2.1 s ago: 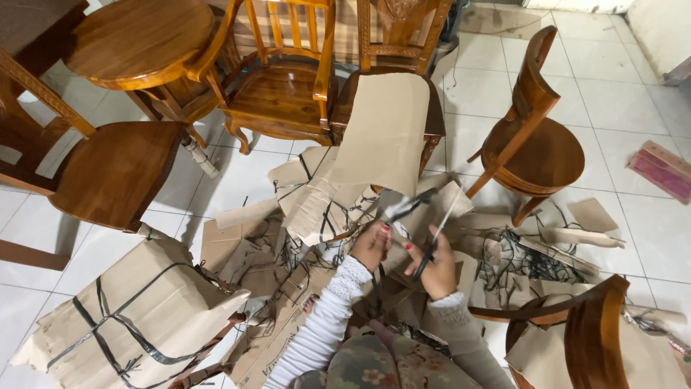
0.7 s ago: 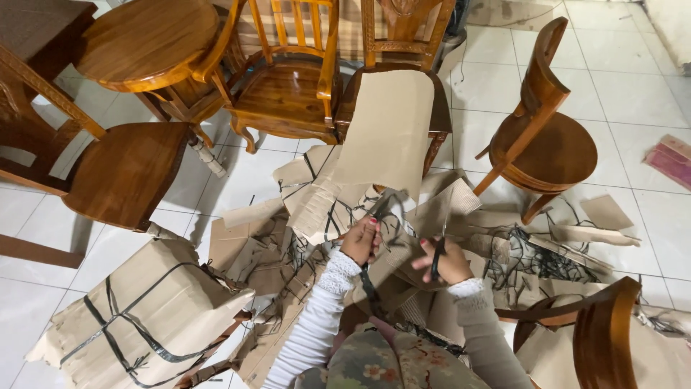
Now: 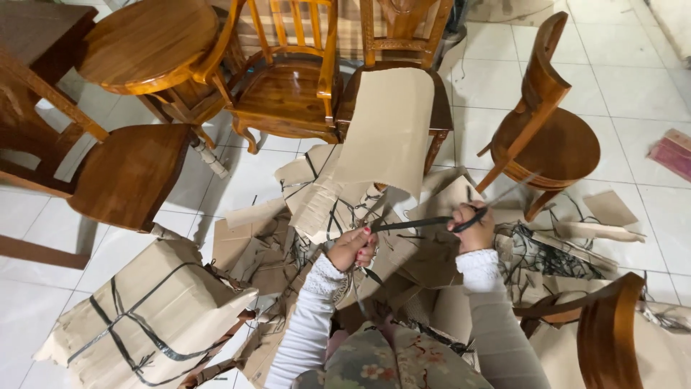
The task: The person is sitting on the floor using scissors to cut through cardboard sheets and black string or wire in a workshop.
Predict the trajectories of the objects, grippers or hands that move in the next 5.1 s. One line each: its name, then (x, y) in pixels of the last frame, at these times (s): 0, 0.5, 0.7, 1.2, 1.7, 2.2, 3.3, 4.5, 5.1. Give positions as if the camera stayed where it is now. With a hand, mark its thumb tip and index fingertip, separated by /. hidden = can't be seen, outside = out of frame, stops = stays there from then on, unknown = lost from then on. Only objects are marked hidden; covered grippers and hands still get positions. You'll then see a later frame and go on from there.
black-handled scissors: (479, 213) (463, 241) (424, 263) (436, 258) (383, 304) (373, 288) (386, 275) (398, 274) (400, 272)
black plastic strap: (402, 225) (392, 229) (378, 246) (356, 228) (340, 215) (341, 221) (369, 221) (364, 212) (363, 214)
left hand: (369, 228)/(372, 242) (349, 219)/(362, 232) (364, 219)/(372, 219) (328, 211)/(332, 206) (322, 200)/(322, 202) (331, 212)/(330, 217) (349, 218)/(350, 216) (379, 232)/(380, 231) (383, 234)/(385, 231)
right hand: (460, 204)/(467, 205) (446, 234)/(454, 232) (404, 258)/(409, 258) (411, 271)/(419, 256) (417, 335)/(379, 331) (389, 297)/(355, 298) (404, 285)/(367, 292) (407, 290)/(383, 295) (409, 284)/(387, 293)

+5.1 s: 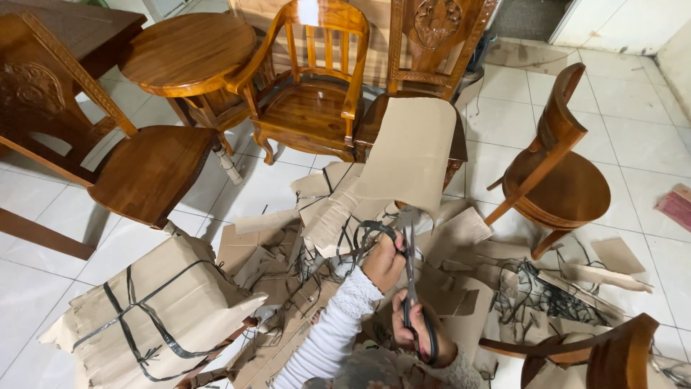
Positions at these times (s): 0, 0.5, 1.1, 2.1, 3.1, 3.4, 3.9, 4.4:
black-handled scissors: (411, 290) (420, 291) (442, 255) (375, 245) (339, 224) (338, 216) (332, 204) (332, 204)
black plastic strap: (378, 231) (374, 229) (380, 233) (339, 228) (269, 194) (274, 192) (305, 175) (394, 198)
left hand: (395, 253)/(398, 250) (392, 247)/(397, 240) (399, 249)/(399, 244) (336, 246)/(338, 242) (269, 199)/(267, 205) (268, 195)/(269, 200) (303, 168)/(302, 163) (397, 195)/(405, 193)
right hand: (418, 304)/(394, 311) (420, 305)/(406, 315) (416, 260)/(417, 247) (359, 268)/(366, 247) (328, 231)/(338, 231) (327, 227)/(336, 214) (320, 180)/(315, 182) (404, 215)/(396, 239)

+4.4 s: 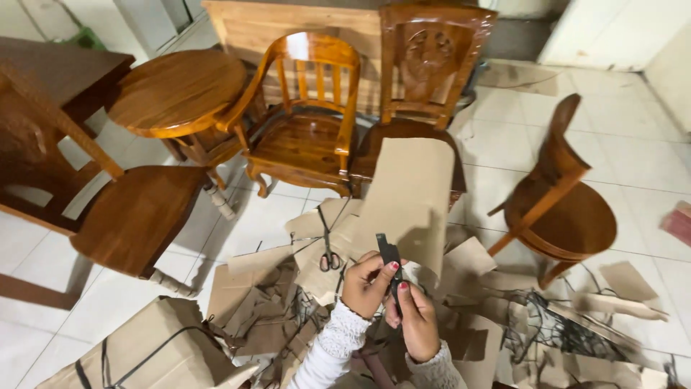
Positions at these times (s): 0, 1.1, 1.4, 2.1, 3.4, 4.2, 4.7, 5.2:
black plastic strap: (391, 265) (433, 307) (418, 311) (401, 298) (432, 305) (428, 302) (438, 307) (439, 308)
left hand: (394, 263)/(403, 260) (441, 325)/(439, 320) (428, 325)/(430, 324) (410, 310)/(409, 312) (444, 325)/(443, 327) (441, 326)/(440, 313) (446, 326)/(447, 322) (442, 323)/(444, 319)
right hand: (403, 284)/(396, 310) (458, 335)/(463, 319) (443, 328)/(440, 318) (419, 312)/(417, 301) (454, 330)/(445, 319) (453, 330)/(446, 322) (457, 327)/(450, 320) (457, 331)/(453, 325)

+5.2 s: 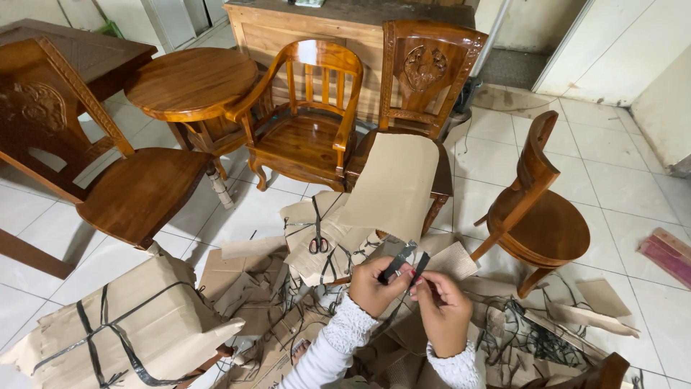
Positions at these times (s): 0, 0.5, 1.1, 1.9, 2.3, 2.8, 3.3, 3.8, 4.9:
black plastic strap: (406, 261) (409, 266) (413, 270) (403, 270) (403, 277) (403, 278) (398, 267) (374, 265) (378, 259)
left hand: (407, 273)/(409, 271) (421, 281)/(417, 271) (418, 283)/(419, 280) (413, 283)/(410, 261) (409, 280)/(402, 275) (406, 277)/(409, 272) (400, 270)/(402, 273) (358, 236)/(363, 245) (355, 238)/(362, 248)
right hand: (420, 281)/(417, 276) (417, 286)/(424, 279) (424, 284)/(420, 277) (412, 283)/(416, 280) (414, 286)/(415, 282) (412, 285)/(412, 273) (412, 279)/(412, 278) (398, 292)/(398, 280) (401, 318)/(402, 313)

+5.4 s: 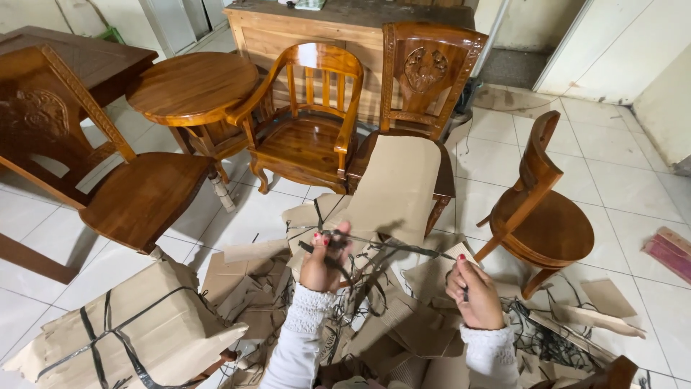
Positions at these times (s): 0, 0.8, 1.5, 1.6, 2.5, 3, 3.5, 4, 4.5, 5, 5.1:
black plastic strap: (387, 246) (384, 276) (377, 276) (368, 288) (356, 274) (382, 283) (414, 286) (444, 288) (461, 295) (418, 298) (423, 299)
left hand: (325, 235)/(337, 238) (359, 246)/(368, 264) (371, 260)/(378, 269) (372, 262)/(375, 273) (346, 246)/(348, 272) (349, 248)/(358, 269) (386, 300)/(388, 304) (390, 286)/(398, 265) (383, 303)/(386, 262) (424, 322)/(424, 310) (413, 317)/(417, 303)
right hand: (460, 260)/(459, 279) (408, 298)/(430, 290) (392, 310)/(389, 285) (382, 326)/(378, 332) (432, 287)/(436, 310) (403, 318)/(409, 288) (453, 293)/(447, 278) (466, 282)/(448, 285) (478, 282)/(462, 294) (438, 279)/(421, 296) (447, 280)/(431, 295)

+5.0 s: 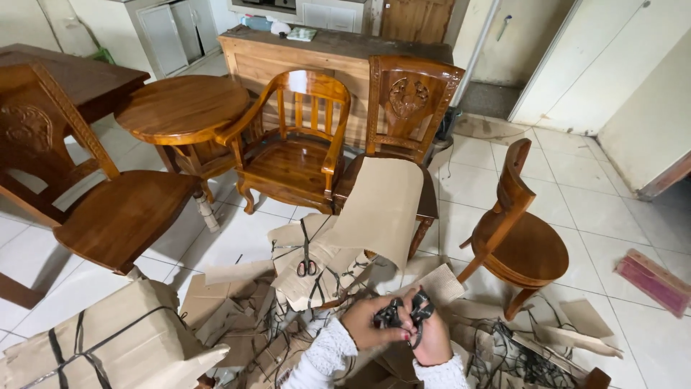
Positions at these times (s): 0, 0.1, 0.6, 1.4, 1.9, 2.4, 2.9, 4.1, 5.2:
black plastic strap: (404, 312) (409, 315) (399, 309) (414, 291) (393, 297) (391, 280) (381, 301) (385, 277) (393, 267)
left hand: (409, 336)/(410, 324) (399, 333)/(402, 319) (365, 291)/(365, 299) (351, 316)/(337, 294) (384, 281)/(397, 280) (363, 271)/(368, 271) (376, 282)/(378, 285) (361, 267)/(365, 272) (372, 263)/(375, 265)
right hand: (422, 294)/(406, 311) (431, 295)/(416, 310) (427, 311)/(420, 288) (432, 306)/(424, 296) (409, 312)/(397, 299) (415, 312)/(411, 291) (387, 332)/(382, 290) (428, 290)/(426, 286) (415, 269)/(417, 272)

